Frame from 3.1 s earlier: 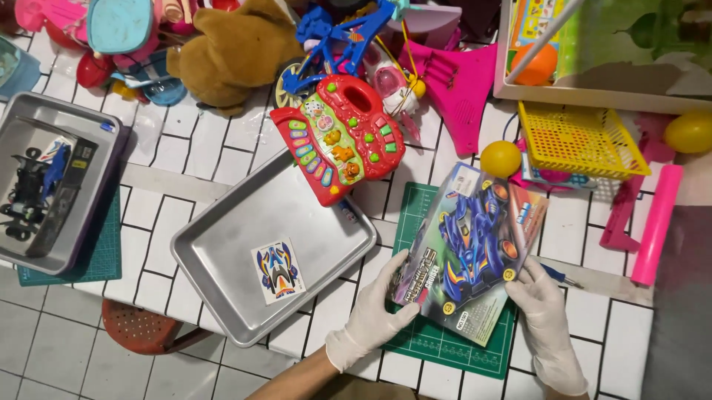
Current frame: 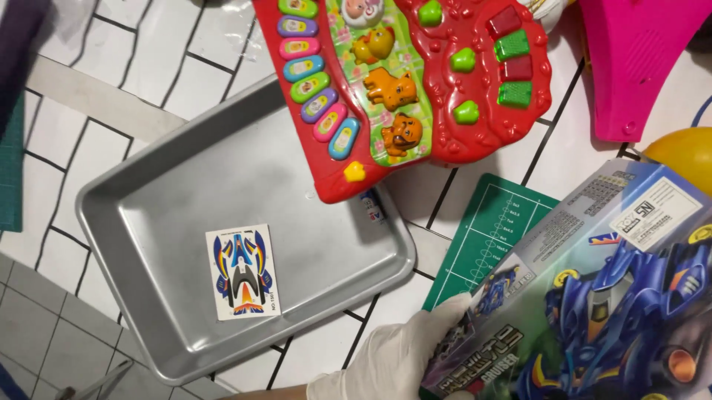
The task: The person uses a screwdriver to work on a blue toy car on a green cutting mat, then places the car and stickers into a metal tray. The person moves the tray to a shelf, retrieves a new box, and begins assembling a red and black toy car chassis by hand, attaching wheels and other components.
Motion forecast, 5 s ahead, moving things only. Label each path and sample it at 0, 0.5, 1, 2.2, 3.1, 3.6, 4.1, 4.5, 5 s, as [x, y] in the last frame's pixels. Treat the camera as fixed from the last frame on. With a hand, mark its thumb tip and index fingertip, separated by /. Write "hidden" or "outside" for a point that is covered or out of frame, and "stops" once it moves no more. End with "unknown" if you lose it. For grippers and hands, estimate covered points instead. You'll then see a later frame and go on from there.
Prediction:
toy car box lid with blue car picture: [595, 306] [503, 360] outside outside outside outside outside outside hidden
left hand: [469, 389]/[468, 288] [461, 399]/[460, 298] outside/[456, 305] [473, 376]/[468, 320] [464, 373]/[439, 338] [467, 387]/[454, 326] [463, 388]/[479, 316] outside/[489, 346] [463, 384]/[477, 310]

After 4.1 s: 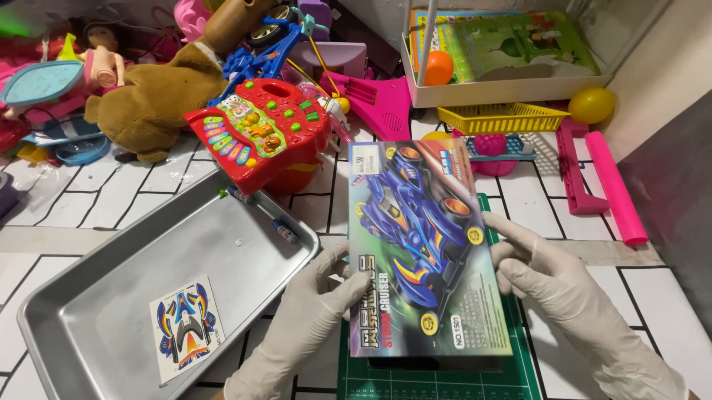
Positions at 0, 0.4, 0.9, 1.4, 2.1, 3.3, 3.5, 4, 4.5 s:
toy car box lid with blue car picture: [423, 247] [418, 218] [546, 161] [544, 89] [546, 105] stops
gray cardboard box bottom: hidden [418, 359] [434, 287] [432, 281] [433, 278] [425, 269] [422, 270] [350, 296] [73, 300]
black toy car chassis: hidden hidden [403, 308] [403, 308] [403, 308] [393, 295] [389, 297] [312, 334] [30, 340]
red toy car body shell: hidden hidden [445, 283] [445, 283] [445, 283] [441, 274] [437, 275] [380, 303] [136, 302]
bunch of small black wheels and parts: hidden hidden [408, 234] [408, 234] [408, 234] [405, 218] [401, 217] [348, 227] [125, 221]
left hand: [367, 275]/[370, 248] [357, 265]/[372, 243] [368, 276]/[354, 225] [380, 289]/[355, 235] [380, 287]/[365, 252] [361, 261]/[359, 233] [366, 264]/[379, 253] [271, 290]/[313, 267] outside/[23, 287]
right hand: [502, 265]/[486, 220] [480, 349]/[466, 316] [607, 287]/[591, 213] [605, 151]/[587, 138] [543, 178]/[534, 150] [487, 287]/[480, 239] [485, 292]/[478, 241] [486, 293]/[468, 250] [475, 315]/[457, 268]

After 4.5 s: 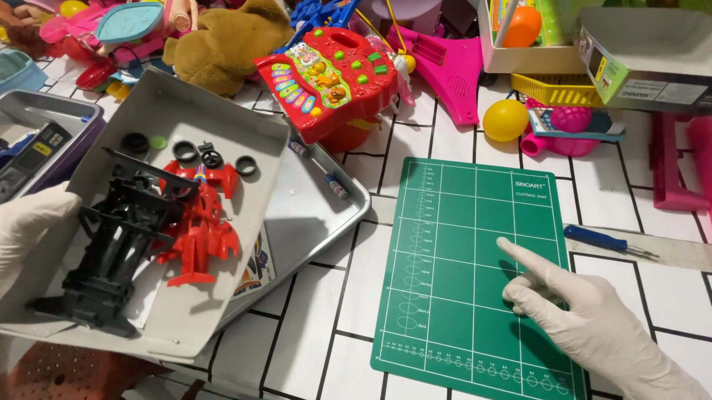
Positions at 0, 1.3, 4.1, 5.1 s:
gray cardboard box bottom: [150, 217] [199, 179] [670, 46] [670, 46]
black toy car chassis: [117, 244] [283, 243] stops
red toy car body shell: [200, 228] [278, 206] stops
bunch of small black wheels and parts: [195, 153] [278, 180] stops
left hand: [81, 201]/[113, 199] [186, 196]/[157, 144] [445, 235]/[455, 201] [448, 240]/[459, 208]

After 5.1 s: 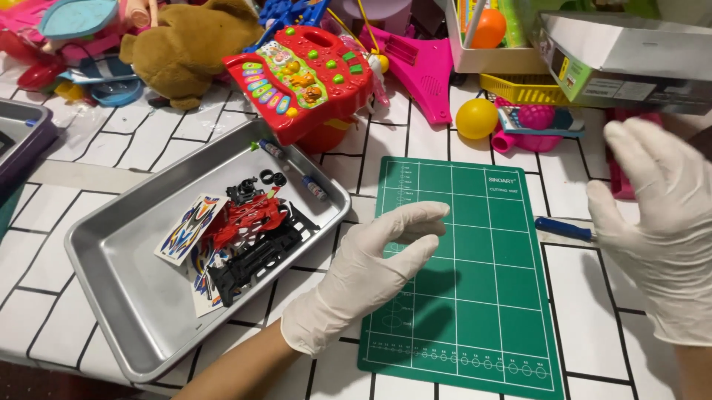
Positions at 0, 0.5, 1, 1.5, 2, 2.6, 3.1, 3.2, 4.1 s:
black toy car chassis: [261, 256] [261, 256] [277, 242] [294, 237] [452, 289] [467, 268] [460, 266] stops
left hand: [434, 244]/[443, 211] [270, 239]/[278, 225] [259, 271]/[261, 264] [260, 250]/[270, 241] [430, 264]/[407, 275] [443, 253]/[460, 243] [439, 290]/[435, 260] [435, 284]/[436, 264] [430, 277]/[434, 261]
right hand: [600, 176]/[616, 130] [514, 284]/[493, 258] [504, 287]/[487, 261] [509, 283]/[489, 262] [510, 280]/[498, 249] [491, 280]/[475, 254] [482, 280]/[474, 251] stops

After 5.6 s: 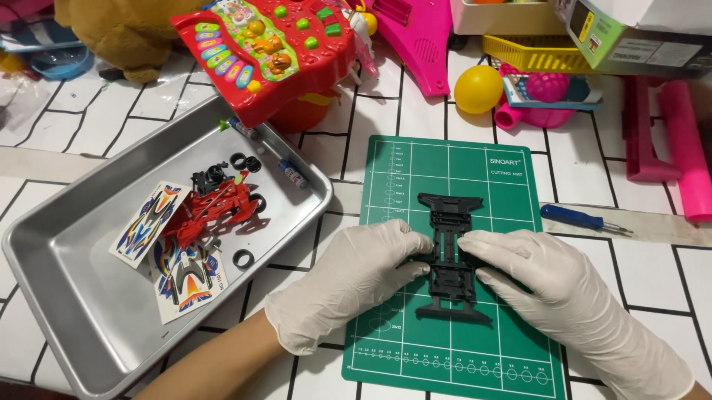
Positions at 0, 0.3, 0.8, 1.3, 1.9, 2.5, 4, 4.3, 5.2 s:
red toy car body shell: [214, 210] [214, 210] [214, 210] [214, 210] [224, 209] [212, 214] [107, 239] [80, 228] [98, 198]
sticker sheet with blue flame decals: [150, 222] [150, 222] [150, 222] [150, 222] [150, 222] [150, 222] [150, 222] [150, 222] [131, 200]
left hand: [422, 271]/[426, 251] [425, 270]/[426, 246] [221, 209]/[233, 191] [224, 217]/[235, 186] [208, 251]/[218, 239] [214, 245]/[203, 229] [116, 229]/[127, 227] [82, 202]/[106, 178] [148, 192]/[157, 182]
right hand: [483, 267]/[468, 243] [483, 269]/[473, 238] [497, 261]/[486, 231] [503, 257]/[490, 230] [502, 258]/[489, 233] [502, 259]/[488, 235] stops

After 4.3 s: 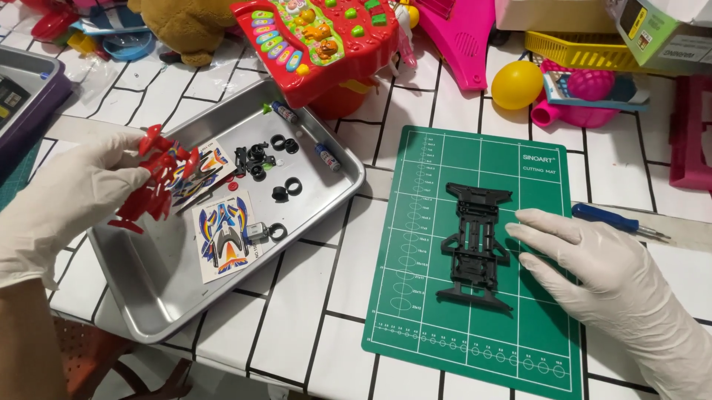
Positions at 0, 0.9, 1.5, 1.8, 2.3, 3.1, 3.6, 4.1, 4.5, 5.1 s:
red toy car body shell: [156, 180] [185, 150] stops
sticker sheet with blue flame decals: [202, 172] [191, 165] [184, 170] [179, 177] [220, 208] stops
left hand: [144, 168]/[164, 149] [199, 163]/[207, 155] [164, 159]/[179, 141] [164, 156]/[171, 154] [352, 240]/[382, 210] [480, 272]/[499, 231] [471, 272]/[482, 241] [480, 279]/[492, 248] [485, 298]/[493, 211] [469, 309]/[472, 241]
right hand: [525, 255]/[513, 232] [524, 255]/[513, 232] [524, 255]/[512, 232] [523, 255]/[513, 233] [525, 260]/[516, 235] [487, 265]/[490, 244] [489, 268]/[483, 252] [492, 272]/[484, 270] [506, 271]/[498, 257] [489, 266]/[482, 255]

